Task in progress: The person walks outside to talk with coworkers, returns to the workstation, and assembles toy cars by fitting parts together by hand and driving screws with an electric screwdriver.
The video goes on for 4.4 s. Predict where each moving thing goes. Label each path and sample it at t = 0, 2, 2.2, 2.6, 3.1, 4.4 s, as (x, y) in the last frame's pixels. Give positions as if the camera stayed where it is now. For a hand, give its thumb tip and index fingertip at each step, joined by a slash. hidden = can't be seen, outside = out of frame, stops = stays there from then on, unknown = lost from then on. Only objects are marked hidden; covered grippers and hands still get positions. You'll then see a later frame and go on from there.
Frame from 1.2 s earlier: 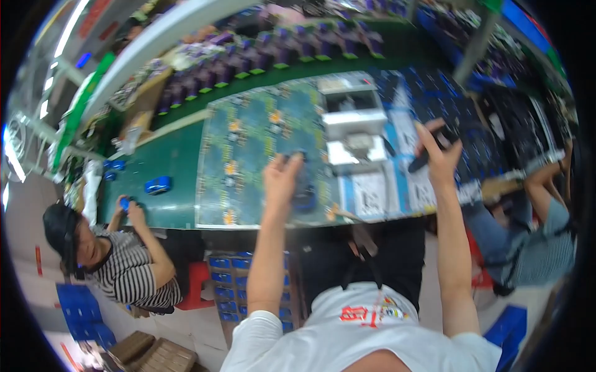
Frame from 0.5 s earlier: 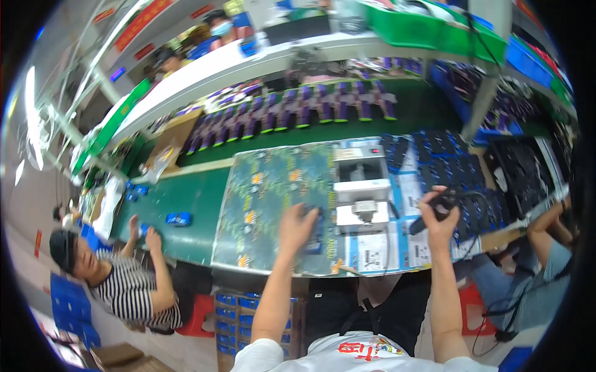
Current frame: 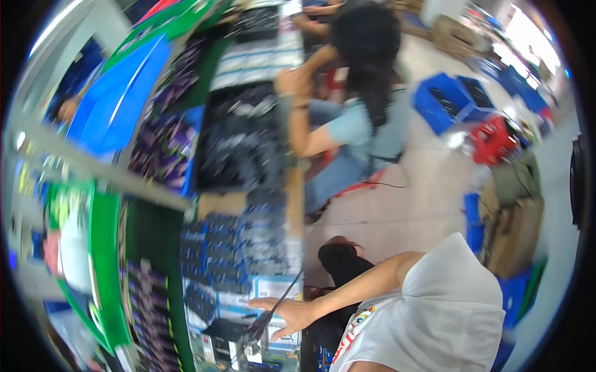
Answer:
left hand: outside (418, 79)/(413, 84) (410, 63)/(402, 64) (399, 28)/(396, 34) (385, 8)/(386, 10) outside
right hand: (275, 341)/(250, 311) (452, 117)/(452, 123) (438, 83)/(440, 88) (417, 38)/(417, 43) (422, 47)/(423, 49) outside

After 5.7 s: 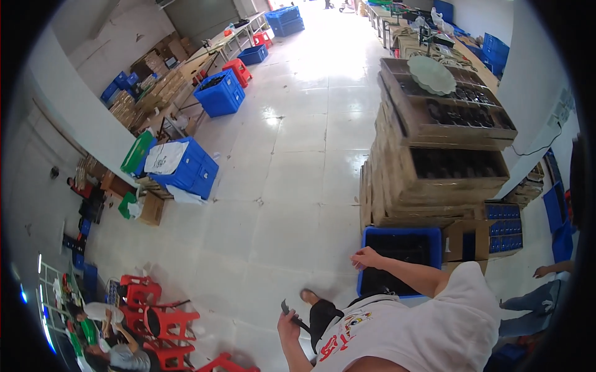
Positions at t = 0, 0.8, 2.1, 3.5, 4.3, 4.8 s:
left hand: (291, 312)/(288, 309) (249, 164)/(249, 166) (264, 58)/(263, 60) (281, 25)/(281, 26) (292, 16)/(292, 18) (295, 13)/(295, 14)
right hand: (350, 257)/(352, 263) (338, 237)/(339, 246) (314, 91)/(316, 96) (320, 37)/(321, 39) (313, 33)/(314, 34) (319, 18)/(320, 19)

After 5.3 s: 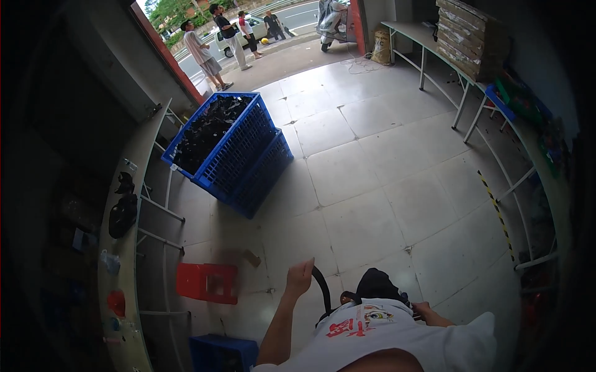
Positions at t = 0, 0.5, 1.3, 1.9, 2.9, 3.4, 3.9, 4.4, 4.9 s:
left hand: (311, 260)/(309, 269) (301, 160)/(298, 171) (281, 86)/(281, 85) (273, 65)/(272, 64) (259, 37)/(259, 37) (257, 33)/(257, 33) (257, 27)/(257, 27) (259, 25)/(259, 25) (263, 22)/(264, 22)
right hand: (410, 304)/(411, 309) (380, 185)/(383, 192) (342, 144)/(344, 151) (327, 71)/(329, 73) (302, 61)/(304, 64) (291, 45)/(292, 47) (285, 50)/(285, 51) (287, 38)/(288, 40) (285, 41)/(285, 43)

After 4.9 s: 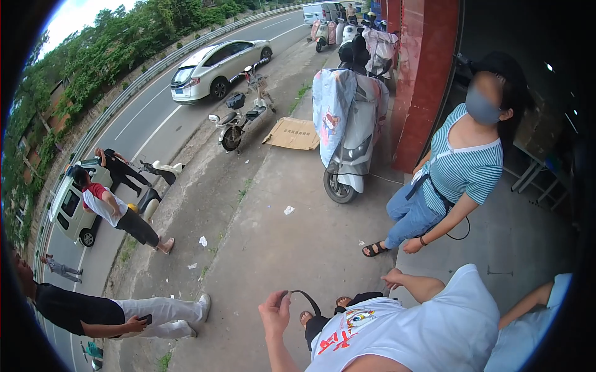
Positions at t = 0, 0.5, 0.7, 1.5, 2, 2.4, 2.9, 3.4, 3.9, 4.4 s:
left hand: (287, 296)/(286, 295) (263, 289)/(262, 286) (259, 291)/(259, 289) (249, 293)/(249, 288) (248, 294)/(248, 291) (244, 289)/(247, 286) (240, 287)/(245, 281) (226, 306)/(231, 302) (225, 329)/(227, 330) outside
right hand: (380, 279)/(384, 283) (362, 295)/(365, 299) (361, 294)/(363, 297) (358, 300)/(362, 304) (363, 304)/(367, 307) (359, 298)/(363, 301) (360, 300)/(365, 302) (342, 283)/(349, 285) (340, 287)/(346, 289) (349, 277)/(355, 278)

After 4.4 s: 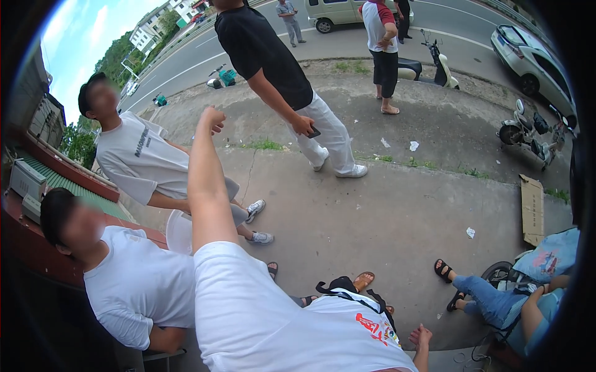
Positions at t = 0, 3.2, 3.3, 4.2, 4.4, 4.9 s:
left hand: (222, 118)/(212, 106) (243, 189)/(231, 190) (238, 184)/(229, 183) (330, 256)/(327, 246) (274, 213)/(271, 207) (298, 318)/(295, 322)
right hand: (421, 324)/(418, 328) (424, 325)/(419, 326) (425, 325)/(421, 326) (388, 349)/(385, 351) (397, 328)/(395, 331) (399, 323)/(396, 326)

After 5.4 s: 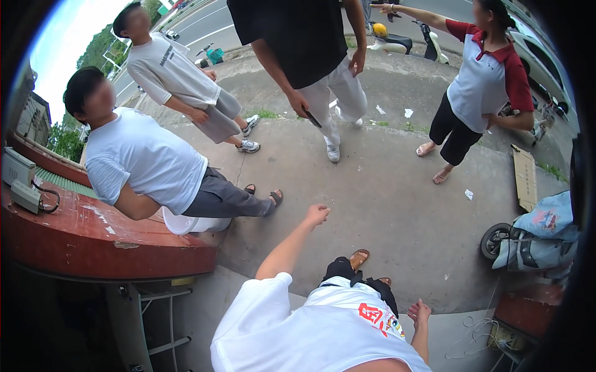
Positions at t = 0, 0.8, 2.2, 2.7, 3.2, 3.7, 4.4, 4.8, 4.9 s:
left hand: (329, 213)/(325, 212) (338, 209)/(335, 209) (419, 371)/(420, 368) outside outside unknown
right hand: (419, 300)/(416, 305) (371, 342)/(365, 343) outside outside outside outside unknown

